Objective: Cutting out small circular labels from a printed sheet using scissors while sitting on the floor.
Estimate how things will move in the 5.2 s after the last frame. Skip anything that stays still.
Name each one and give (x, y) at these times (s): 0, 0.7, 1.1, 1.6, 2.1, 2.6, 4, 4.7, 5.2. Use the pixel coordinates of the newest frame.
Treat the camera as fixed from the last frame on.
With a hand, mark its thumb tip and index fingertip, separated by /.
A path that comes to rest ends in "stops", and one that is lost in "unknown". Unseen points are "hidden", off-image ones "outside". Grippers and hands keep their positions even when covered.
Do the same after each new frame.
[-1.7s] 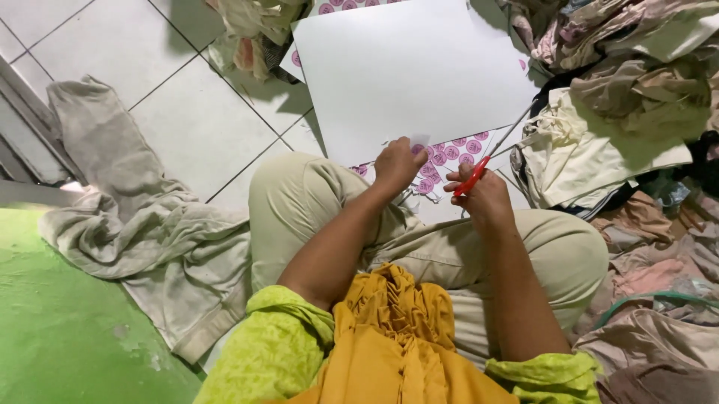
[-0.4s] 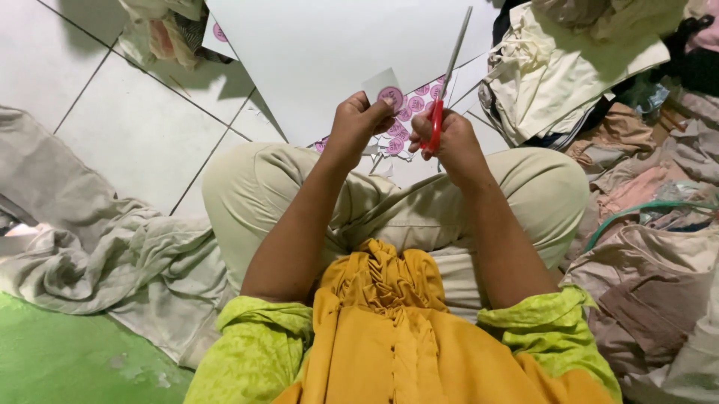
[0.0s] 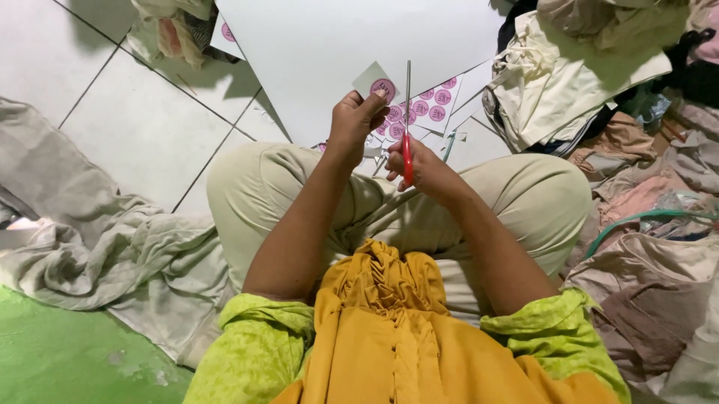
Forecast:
red-handled scissors: (407, 128) (402, 125) (402, 124) (400, 122) (402, 120) (402, 121) (403, 124) (408, 122) (425, 117)
single round pink label: (382, 90) (388, 90) (387, 93) (388, 92) (390, 92) (389, 92) (383, 88) (376, 87) (370, 82)
left hand: (386, 92)/(375, 103) (391, 96)/(386, 102) (391, 97)/(385, 106) (391, 97)/(384, 108) (390, 99)/(384, 108) (389, 97)/(383, 105) (384, 93)/(381, 95) (379, 94)/(375, 96) (370, 92)/(369, 89)
right hand: (386, 155)/(390, 152) (391, 158)/(382, 154) (394, 162)/(379, 152) (389, 147)/(383, 151) (393, 146)/(384, 150) (394, 148)/(386, 152) (394, 153)/(398, 157) (392, 147)/(399, 155) (407, 154)/(410, 142)

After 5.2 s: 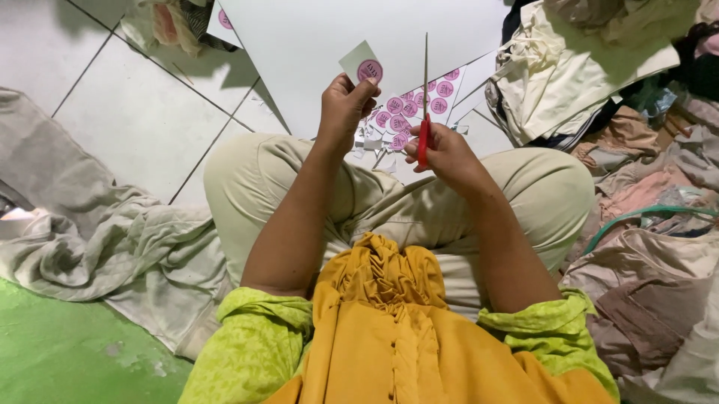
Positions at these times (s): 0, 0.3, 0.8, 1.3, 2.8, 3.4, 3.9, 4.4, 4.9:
red-handled scissors: (426, 109) (434, 101) (427, 103) (412, 114) (404, 115) (403, 114) (402, 115) (399, 117) (397, 121)
single round pink label: (370, 72) (371, 69) (378, 77) (381, 74) (389, 86) (386, 84) (383, 83) (379, 85) (377, 88)
left hand: (370, 83)/(369, 79) (371, 81)/(373, 81) (376, 86)/(368, 89) (380, 84)/(369, 89) (394, 92)/(382, 97) (390, 94)/(378, 98) (388, 95)/(378, 97) (387, 89)/(380, 92) (386, 89)/(376, 97)
right hand: (408, 147)/(411, 135) (414, 138)/(421, 136) (400, 134)/(417, 134) (398, 151)/(394, 143) (398, 148)/(386, 147) (396, 150)/(391, 150) (399, 152)/(392, 152) (394, 155)/(388, 153) (397, 158)/(388, 157)

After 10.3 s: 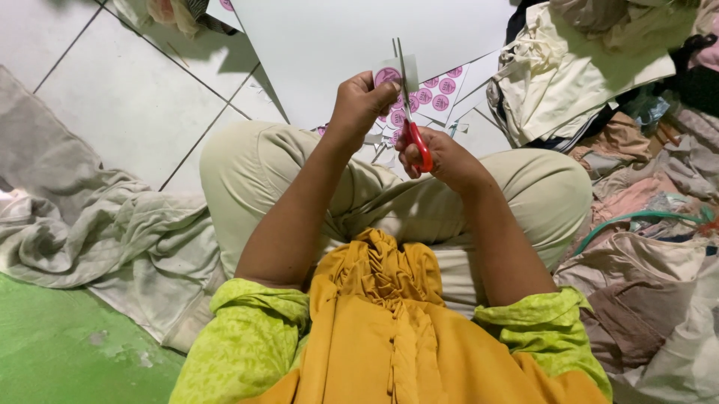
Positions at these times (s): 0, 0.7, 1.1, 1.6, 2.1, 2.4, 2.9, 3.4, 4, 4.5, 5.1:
right hand: (402, 145)/(400, 150) (405, 144)/(402, 153) (402, 147)/(399, 150) (408, 160)/(395, 154) (401, 149)/(398, 151) (400, 151)/(398, 153) (402, 149)/(402, 156) (402, 146)/(400, 151) (400, 156)/(395, 156) stops

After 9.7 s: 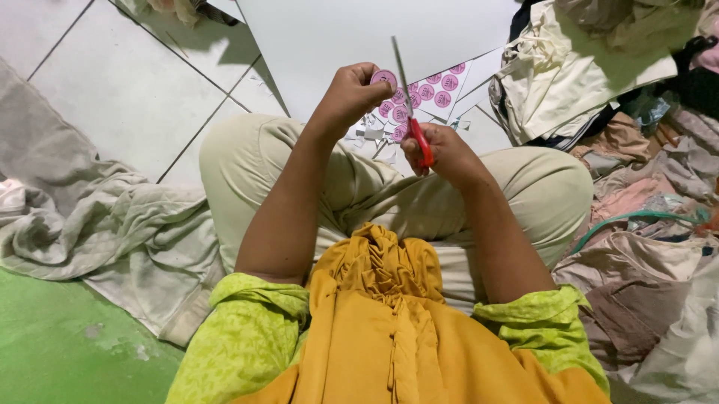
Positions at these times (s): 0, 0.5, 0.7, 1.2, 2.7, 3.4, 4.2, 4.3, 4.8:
red-handled scissors: (410, 111) (465, 95) (464, 95) (454, 103) (435, 118) (428, 113) stops
single round pink label: (383, 82) (402, 94) (409, 115) stops
paper strip with two pink labels: hidden hidden hidden hidden (399, 51) (417, 65) stops
left hand: (392, 91)/(387, 92) (397, 107)/(391, 82) (382, 110)/(379, 94) (384, 114)/(375, 104) (395, 63)/(378, 54) (409, 72)/(408, 77) (410, 77)/(409, 82) stops
right hand: (404, 141)/(402, 147) (451, 133)/(470, 122) (450, 136)/(467, 127) (448, 144)/(466, 130) (431, 157)/(426, 147) (425, 146)/(417, 145) (423, 148)/(418, 146) (423, 148)/(418, 147) (422, 141)/(420, 148)

